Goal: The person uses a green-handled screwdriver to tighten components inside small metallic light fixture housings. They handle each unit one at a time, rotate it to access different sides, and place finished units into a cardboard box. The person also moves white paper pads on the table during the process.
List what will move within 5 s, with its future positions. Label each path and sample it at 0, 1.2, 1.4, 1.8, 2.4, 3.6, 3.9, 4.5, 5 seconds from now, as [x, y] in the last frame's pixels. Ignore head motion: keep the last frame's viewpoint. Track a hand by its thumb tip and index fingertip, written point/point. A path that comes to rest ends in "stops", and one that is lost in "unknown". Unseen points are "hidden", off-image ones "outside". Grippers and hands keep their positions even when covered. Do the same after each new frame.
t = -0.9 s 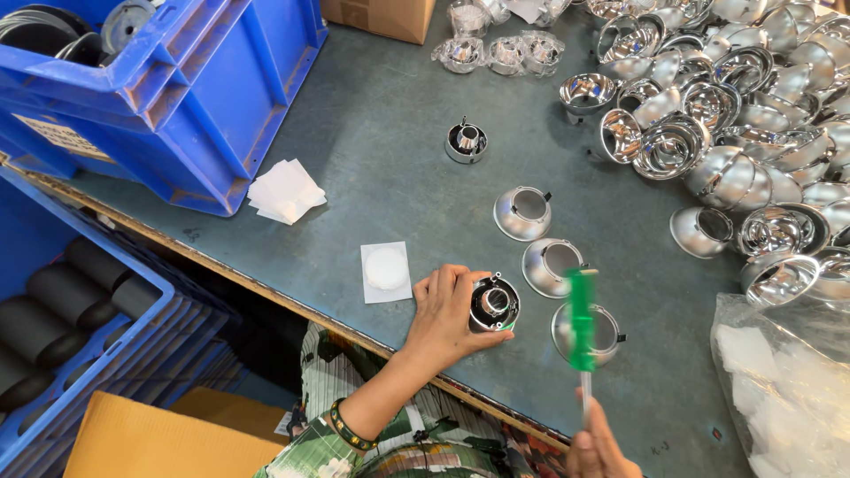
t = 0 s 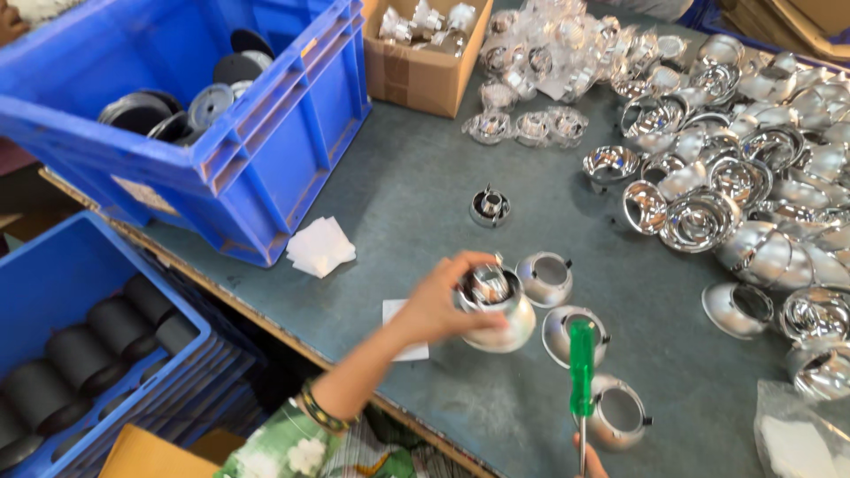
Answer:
green-handled screwdriver: [582, 392] [576, 421] [586, 401] [633, 400] [612, 387] [581, 351] [570, 341] [576, 357] [582, 374]
silver reflector cone: [543, 280] [543, 280] [543, 280] [537, 270] [495, 363] [510, 370] [510, 369] [515, 380] [516, 398]
black and chrome round insert: [489, 207] [489, 207] [489, 207] [489, 207] [489, 207] [513, 357] [512, 357] [516, 368] [517, 380]
left hand: [495, 319]/[491, 261] [510, 264]/[527, 219] [537, 296]/[550, 238] [548, 277]/[536, 239] [523, 282]/[508, 224] [530, 392]/[516, 316] [534, 394]/[512, 315] [539, 396]/[520, 340] [540, 406]/[519, 349]
right hand: [568, 446]/[571, 416] [552, 431]/[553, 408] [565, 431]/[566, 405] [596, 475]/[602, 439] [581, 463]/[591, 430] [570, 427]/[556, 409] [562, 410]/[549, 400] [565, 430]/[551, 419] [572, 453]/[558, 444]

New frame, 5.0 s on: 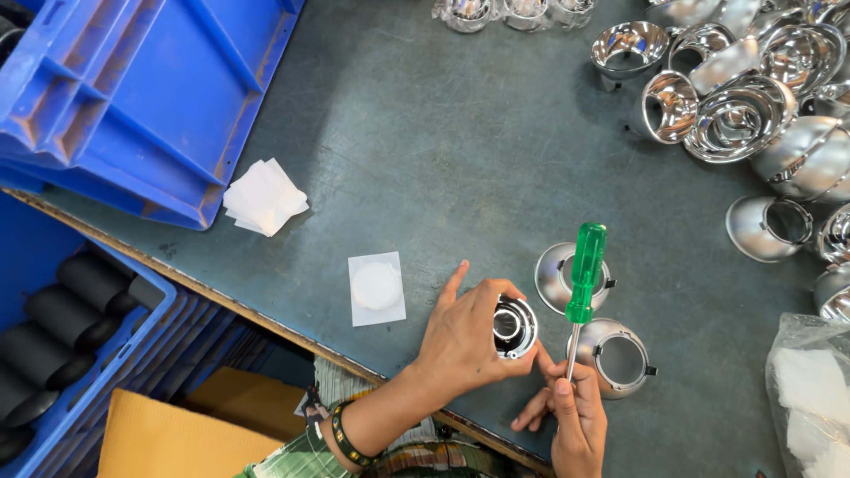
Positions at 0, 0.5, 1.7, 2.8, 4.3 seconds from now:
green-handled screwdriver: [580, 303] [588, 302] [556, 332] [574, 364] [601, 339]
silver reflector cone: [510, 332] [515, 333] [507, 311] [498, 322] [498, 310]
black and chrome round insert: [509, 325] [512, 326] [505, 313] [500, 317] [495, 310]
left hand: [534, 349]/[511, 292] [530, 352]/[517, 293] [525, 356]/[503, 271] [502, 370]/[507, 280] [511, 355]/[491, 274]
right hand: [568, 383]/[553, 372] [572, 381]/[556, 371] [583, 419]/[582, 379] [599, 446]/[596, 413] [619, 435]/[624, 392]

